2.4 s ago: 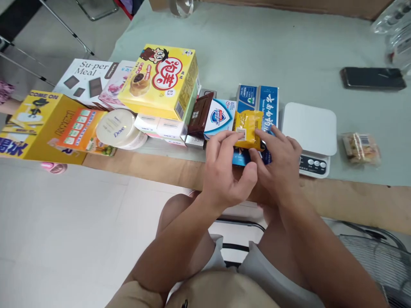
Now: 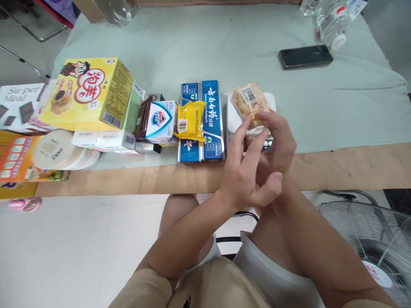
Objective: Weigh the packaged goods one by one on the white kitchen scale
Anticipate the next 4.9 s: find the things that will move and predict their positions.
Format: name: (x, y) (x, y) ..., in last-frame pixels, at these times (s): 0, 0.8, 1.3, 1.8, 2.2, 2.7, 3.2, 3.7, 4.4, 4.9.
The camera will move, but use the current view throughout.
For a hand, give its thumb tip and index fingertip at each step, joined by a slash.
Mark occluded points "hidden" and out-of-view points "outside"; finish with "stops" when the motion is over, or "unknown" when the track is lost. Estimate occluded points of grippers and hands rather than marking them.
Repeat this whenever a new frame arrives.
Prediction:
yellow snack packet: (191, 121) (191, 121) (191, 121) (191, 121) (191, 121) (191, 121) (191, 121) (193, 117) (298, 121) (313, 127)
clear-wrapped pastry: (250, 104) (192, 153) (193, 146) (191, 149) (194, 147) (315, 113) (290, 125) stops
left hand: (278, 173)/(270, 130) (180, 167)/(180, 165) (178, 158)/(182, 152) (216, 184)/(216, 174) (194, 162)/(185, 145) (244, 182)/(238, 154) (226, 154)/(219, 129) (217, 155)/(206, 133) (286, 197)/(292, 157) (295, 186)/(300, 157)
right hand: (246, 136)/(253, 119) (204, 160)/(199, 148) (204, 155)/(202, 136) (228, 155)/(229, 135) (205, 160)/(206, 136) (295, 126)/(312, 116) (261, 135)/(258, 125) (208, 144)/(199, 132) (297, 138)/(303, 147) (327, 147)/(324, 139)

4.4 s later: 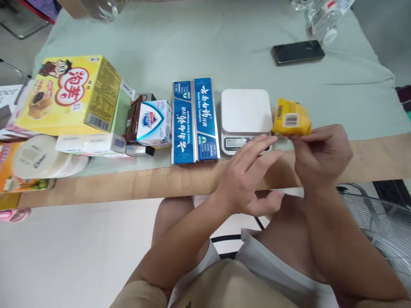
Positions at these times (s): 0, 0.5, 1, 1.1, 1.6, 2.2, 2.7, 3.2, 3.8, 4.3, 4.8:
yellow snack packet: (292, 119) (306, 124) stops
dark brown snack packet: (132, 119) (132, 119) (132, 119) (132, 119) (132, 119) (137, 121) (121, 120) (195, 121) (255, 111) (247, 113) (320, 105)
left hand: (282, 196)/(287, 155) (291, 184)/(294, 155) (285, 184)/(285, 161) (269, 184)/(269, 163) (197, 160)/(196, 148) (144, 154)/(126, 133) (141, 162)/(128, 129) (208, 197)/(205, 150) (254, 183)/(253, 157) (280, 185)/(280, 168) (286, 184)/(290, 168)
right hand: (291, 135)/(297, 144) (320, 143)/(317, 135) (329, 128)/(331, 113) (315, 130)/(316, 116) (206, 163)/(201, 146) (181, 175)/(163, 177) (180, 172)/(165, 174) (205, 167)/(198, 131) (255, 134)/(258, 117) (245, 137)/(242, 120) (317, 126)/(313, 108)

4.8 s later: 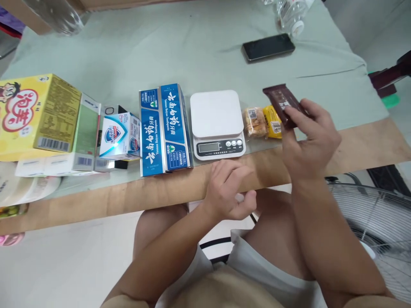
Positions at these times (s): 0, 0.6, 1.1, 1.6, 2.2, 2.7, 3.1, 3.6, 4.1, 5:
dark brown snack packet: (284, 104) (275, 118) (266, 115) stops
blue toothpaste box: (174, 127) (174, 127) (174, 127) (174, 127) (174, 127) (174, 127) (174, 127) (174, 127) (173, 129) (186, 124)
white kitchen scale: (217, 124) (217, 124) (217, 124) (217, 124) (213, 124) (214, 137) (218, 152) stops
left hand: (252, 191)/(255, 174) (250, 189)/(254, 174) (250, 190)/(253, 174) (227, 184)/(229, 177) (234, 187)/(233, 180) (235, 199)/(235, 190) (229, 224)/(229, 214) (179, 173)/(173, 152) (178, 170)/(180, 152) (200, 183)/(196, 165)
right hand: (284, 125)/(278, 108) (281, 131)/(284, 113) (271, 124)/(272, 108) (227, 153)/(225, 143) (230, 151)/(238, 150) (234, 163)/(239, 159) (243, 169)/(256, 164) (193, 171)/(183, 152) (190, 165)/(177, 153) (211, 177)/(195, 161)

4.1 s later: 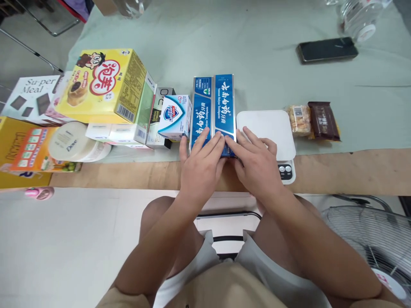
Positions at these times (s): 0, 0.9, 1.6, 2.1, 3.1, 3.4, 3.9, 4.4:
blue toothpaste box: (225, 115) (255, 108) (280, 125) (272, 124) (371, 198) (364, 178) (345, 158) (340, 151)
left hand: (223, 156)/(228, 138) (255, 169)/(257, 150) (263, 170)/(256, 149) (268, 173)/(265, 154) (279, 179)/(273, 140) (332, 208)/(301, 157) (282, 162)/(282, 124) (263, 146)/(240, 115)
right hand: (236, 152)/(222, 139) (265, 166)/(252, 147) (286, 174)/(301, 145) (252, 166)/(270, 138) unknown

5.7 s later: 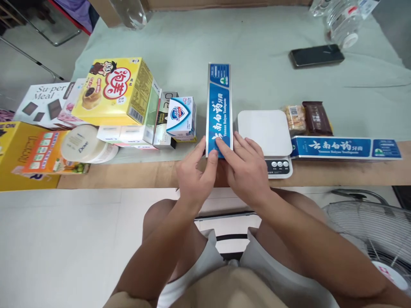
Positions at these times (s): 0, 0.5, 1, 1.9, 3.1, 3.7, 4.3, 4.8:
blue toothpaste box: (219, 110) (274, 121) (271, 122) (374, 153) (349, 169) stops
left hand: (217, 150)/(213, 136) (278, 164)/(269, 149) (254, 151)/(248, 141) (283, 167)/(264, 141) (325, 190)/(313, 199) (320, 189)/(301, 208) (183, 131)/(167, 117) (182, 134)/(179, 118)
right hand: (225, 154)/(212, 139) (278, 168)/(269, 150) (267, 160)/(277, 135) (408, 220)/outside (361, 181)/(406, 172) outside (204, 147)/(196, 125) (194, 143)/(182, 118)

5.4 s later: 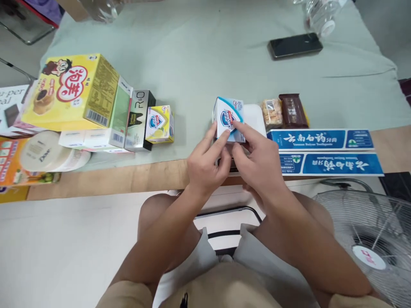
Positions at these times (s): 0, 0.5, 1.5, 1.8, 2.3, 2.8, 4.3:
white and blue soap box: (229, 119) (239, 122) (341, 98) (323, 105) (319, 108) (320, 102) (320, 102)
yellow and white soap box: (159, 123) (159, 123) (159, 123) (159, 123) (159, 123) (159, 123) (231, 119)
left hand: (222, 149)/(230, 131) (225, 144)/(223, 127) (246, 135)/(247, 100) (237, 135)/(242, 99) (238, 128)/(237, 102) (208, 134)/(207, 111) (230, 156)/(237, 142)
right hand: (236, 143)/(224, 120) (241, 135)/(242, 114) (342, 100)/(345, 84) (328, 108)/(324, 96) (325, 116)/(323, 102) (304, 96)/(303, 70) (240, 140)/(236, 131)

